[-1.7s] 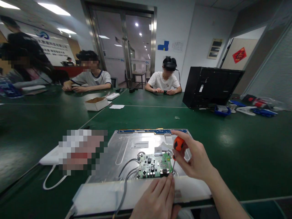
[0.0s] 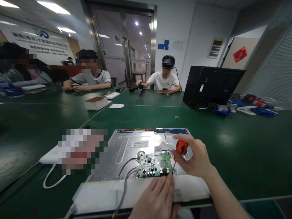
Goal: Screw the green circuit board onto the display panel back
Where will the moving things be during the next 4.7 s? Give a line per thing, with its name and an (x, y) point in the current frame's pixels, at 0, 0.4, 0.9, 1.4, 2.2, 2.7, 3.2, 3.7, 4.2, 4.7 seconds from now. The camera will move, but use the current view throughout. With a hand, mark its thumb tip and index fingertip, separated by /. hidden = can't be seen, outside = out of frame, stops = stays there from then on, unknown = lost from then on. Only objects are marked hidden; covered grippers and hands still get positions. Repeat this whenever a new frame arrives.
right hand: (174, 150)/(173, 141) (178, 150)/(174, 139) (175, 151)/(174, 141) (175, 148)/(175, 141) (177, 148)/(176, 140) (181, 151)/(175, 140) (177, 150)/(173, 142) (180, 153)/(173, 141) (174, 150)/(172, 142) (180, 151)/(173, 141)

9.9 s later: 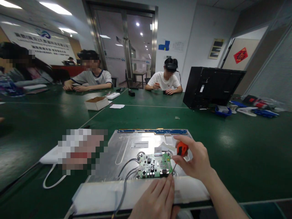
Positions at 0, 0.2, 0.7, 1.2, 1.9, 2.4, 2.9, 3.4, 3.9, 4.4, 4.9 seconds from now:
right hand: (174, 155)/(173, 141) (180, 151)/(174, 140) (175, 154)/(174, 145) (177, 150)/(176, 145) (176, 151)/(177, 148) (182, 152)/(175, 143) (179, 154)/(175, 144) (176, 151)/(176, 147) (182, 152)/(176, 143) (179, 155)/(174, 145) (175, 152)/(176, 147)

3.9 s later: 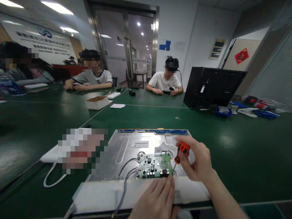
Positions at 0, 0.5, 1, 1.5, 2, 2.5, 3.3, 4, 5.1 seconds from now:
right hand: (182, 152)/(176, 143) (180, 155)/(175, 144) (176, 152)/(177, 147) (181, 153)/(177, 142) (180, 154)/(175, 144) (177, 153)/(175, 145) (180, 151)/(180, 143) stops

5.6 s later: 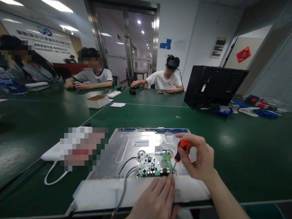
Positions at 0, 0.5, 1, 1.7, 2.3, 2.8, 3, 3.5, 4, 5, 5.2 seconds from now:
right hand: (180, 151)/(181, 142) (178, 150)/(177, 143) (179, 152)/(182, 142) (180, 149)/(178, 142) (181, 149)/(181, 143) (184, 150)/(184, 142) (181, 154)/(178, 145) (178, 153)/(175, 144) (179, 153)/(177, 144) (181, 154)/(178, 145) (178, 154)/(182, 146)

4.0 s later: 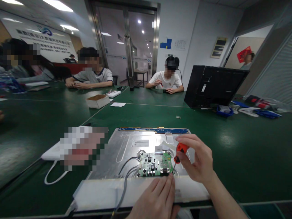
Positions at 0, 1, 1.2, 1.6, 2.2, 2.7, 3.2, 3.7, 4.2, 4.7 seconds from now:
right hand: (180, 153)/(177, 144) (182, 154)/(179, 145) (178, 154)/(182, 146) (180, 152)/(181, 145) (182, 156)/(184, 145) (177, 152)/(183, 143) (179, 151)/(182, 143) (180, 152)/(181, 143) (184, 149)/(177, 140) (180, 151)/(182, 142)

